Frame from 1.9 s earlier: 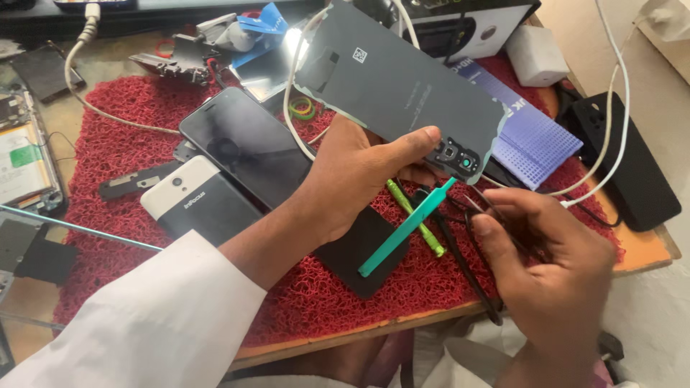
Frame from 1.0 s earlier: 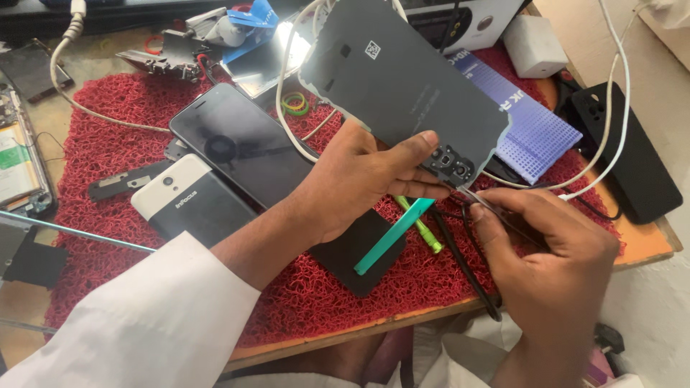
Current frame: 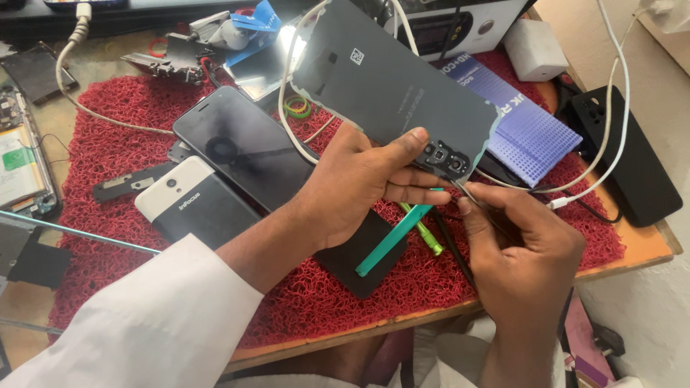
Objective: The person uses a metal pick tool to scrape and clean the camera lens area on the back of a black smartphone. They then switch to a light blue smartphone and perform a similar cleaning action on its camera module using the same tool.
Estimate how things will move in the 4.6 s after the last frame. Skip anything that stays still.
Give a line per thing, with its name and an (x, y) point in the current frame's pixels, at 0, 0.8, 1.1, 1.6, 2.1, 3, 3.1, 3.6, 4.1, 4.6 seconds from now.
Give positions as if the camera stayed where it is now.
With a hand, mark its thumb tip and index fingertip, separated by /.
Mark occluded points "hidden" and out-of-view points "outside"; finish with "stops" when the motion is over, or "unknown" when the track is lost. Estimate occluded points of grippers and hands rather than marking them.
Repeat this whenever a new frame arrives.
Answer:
dark gray smartphone back panel: (392, 92) (391, 91) (397, 91) (398, 84) (402, 86) (419, 110) (419, 111) (419, 112) (422, 114) (429, 114)
metal tweezers: (485, 213) (481, 211) (491, 212) (486, 211) (485, 210) (518, 196) (517, 196) (518, 193) stops
left hand: (421, 126)/(440, 144) (421, 128)/(440, 141) (427, 125)/(449, 147) (430, 121)/(452, 143) (432, 123)/(459, 148) (435, 136)/(466, 135) (435, 137)/(464, 133) (441, 141)/(466, 135) (441, 144)/(468, 139) (449, 146)/(472, 143)
right hand: (466, 199)/(472, 184) (460, 195)/(470, 183) (472, 199)/(489, 189) (466, 200)/(486, 191) (469, 201)/(479, 193) (509, 193)/(515, 183) (509, 188)/(510, 180) (513, 187)/(513, 179) (514, 185)/(512, 178) (517, 192)/(508, 186)

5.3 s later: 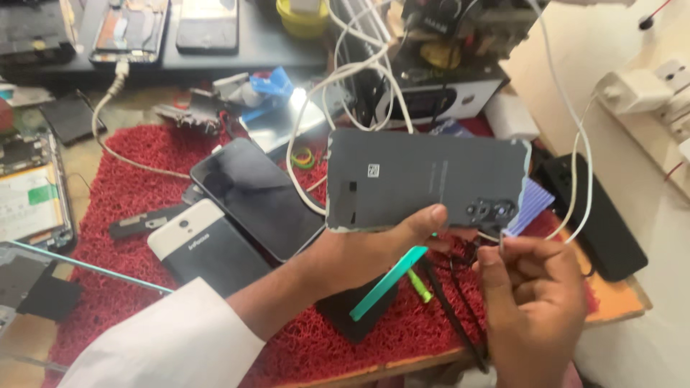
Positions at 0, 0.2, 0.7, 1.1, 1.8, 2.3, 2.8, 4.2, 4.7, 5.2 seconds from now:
metal tweezers: (503, 257) (504, 249) (507, 253) (502, 258) (509, 252) (504, 258) (500, 255) (500, 251) (494, 256) (495, 243)
left hand: (443, 210)/(464, 205) (440, 210)/(461, 202) (437, 211)/(461, 205) (436, 213)/(461, 208) (435, 211)/(459, 206) (433, 210)/(454, 207) (433, 207)/(459, 204) (430, 205)/(454, 205) (426, 204)/(451, 202) (426, 202)/(447, 201)
right hand: (486, 253)/(507, 244) (498, 253)/(503, 241) (494, 253)/(504, 247) (486, 254)/(499, 250) (495, 254)/(504, 246) (489, 255)/(503, 248) (486, 252)/(500, 246) (486, 251)/(495, 243) (474, 255)/(490, 242) (490, 245)/(487, 232)

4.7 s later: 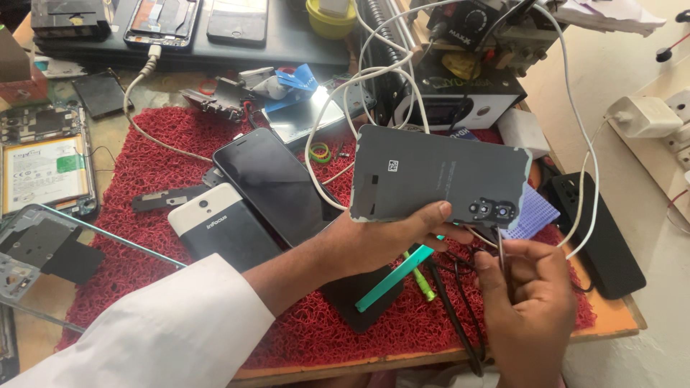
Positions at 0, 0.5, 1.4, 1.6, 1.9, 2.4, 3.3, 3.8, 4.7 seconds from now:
metal tweezers: (503, 261) (506, 248) (499, 250) (503, 259) (504, 249) (503, 251) (499, 247) stops
right hand: (484, 258)/(500, 247) (501, 249)/(498, 237) (490, 251)/(482, 241) (489, 255)/(502, 254) (500, 251)/(492, 240) (493, 251)/(496, 244) (497, 250)/(498, 245) (487, 257)/(500, 247) (496, 252)/(497, 241)

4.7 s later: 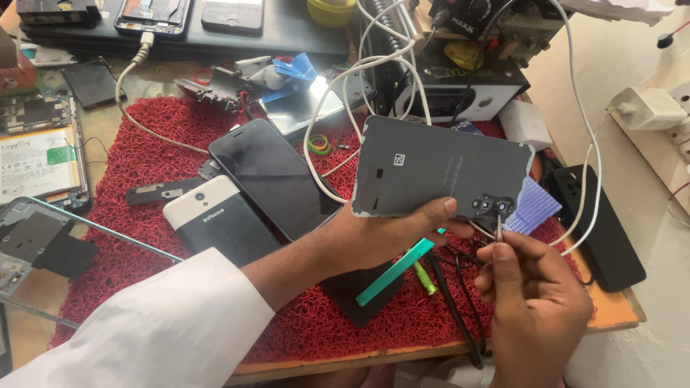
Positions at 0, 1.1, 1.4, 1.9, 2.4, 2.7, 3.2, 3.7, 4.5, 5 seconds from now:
dark gray smartphone back panel: (442, 170) (443, 175) (440, 174) (429, 179) (426, 179) (430, 180) (429, 179) (430, 180) (434, 184) (434, 174)
metal tweezers: (500, 239) (497, 245) (499, 250) (548, 314) (555, 323) (591, 318) (591, 316) (590, 315) (593, 309) hidden
left hand: (452, 203)/(466, 201) (452, 209)/(462, 208) (452, 211)/(460, 210) (447, 210)/(459, 205) (452, 209)/(460, 208) (455, 210)/(460, 210) (451, 209)/(458, 209) (452, 212)/(457, 213) (450, 215)/(454, 219) (450, 210)/(453, 206)
right hand: (498, 246)/(499, 235) (492, 250)/(487, 240) (489, 253)/(496, 243) (564, 328)/(559, 311) (573, 333)/(562, 325) (609, 324)/(588, 320) (641, 333)/(600, 291) (591, 328)/(581, 317) (594, 323)/(597, 291) outside/(597, 380)

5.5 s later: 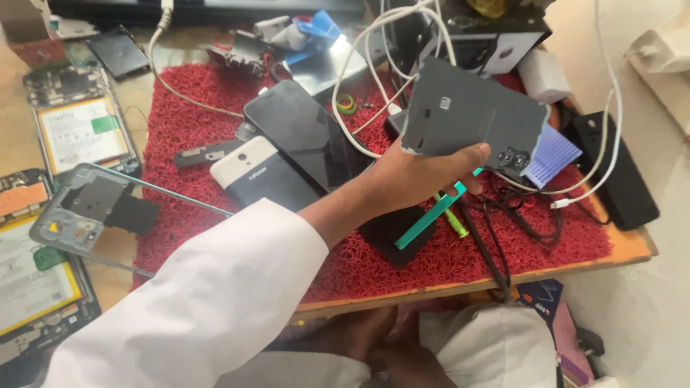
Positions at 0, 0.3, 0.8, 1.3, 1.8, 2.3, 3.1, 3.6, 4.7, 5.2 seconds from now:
dark gray smartphone back panel: (474, 116) (458, 123) (460, 121) (471, 122) (467, 117) (466, 117) (470, 122) (472, 119) stops
metal tweezers: hidden hidden hidden hidden (528, 302) (526, 193) (519, 194) (515, 192) (528, 197) (531, 190)
left hand: (486, 149)/(485, 148) (469, 150)/(474, 154) (469, 148)/(473, 158) (478, 152)/(483, 155) (475, 139)/(493, 149) (478, 143)/(500, 155) (475, 153)/(488, 154) (471, 152)/(479, 158) (482, 141)/(498, 151) (485, 140)/(501, 145)
right hand: (384, 332)/(383, 318) (384, 317)/(382, 303) (384, 320)/(382, 303) (383, 314)/(378, 295) (540, 312)/(528, 281) (521, 200)/(523, 186) (514, 196)/(522, 181) (512, 192)/(520, 181) (514, 195)/(530, 180) (521, 189)/(536, 175)

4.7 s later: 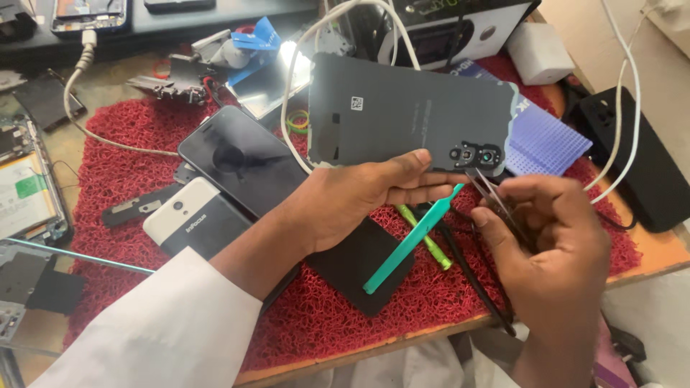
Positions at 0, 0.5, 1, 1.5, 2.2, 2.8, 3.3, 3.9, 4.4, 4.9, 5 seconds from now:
dark gray smartphone back panel: (410, 115) (409, 114) (410, 115) (419, 117) (415, 123) (413, 124) (417, 129) (418, 124) (418, 122) (419, 126) (422, 127)
metal tweezers: (500, 210) (501, 202) (490, 194) (492, 190) (486, 201) (484, 200) (480, 199) (481, 200) (488, 209) (489, 195) (492, 196)
left hand: (424, 147)/(453, 154) (425, 145)/(454, 146) (430, 143)/(457, 145) (433, 143)/(466, 140) (434, 144)/(466, 141) (433, 145)/(468, 139) (435, 147)/(469, 148) (434, 147)/(475, 141) (433, 145)/(472, 137) (439, 146)/(476, 135) (440, 150)/(474, 140)
right hand: (482, 209)/(502, 188) (488, 202)/(506, 183) (482, 201)/(499, 185) (488, 198)/(499, 185) (478, 212)/(499, 183) (474, 211)/(496, 177) (469, 212)/(487, 172) (475, 214)/(490, 181) (478, 218)/(488, 197) (486, 211)/(497, 191) (486, 210)/(497, 189)

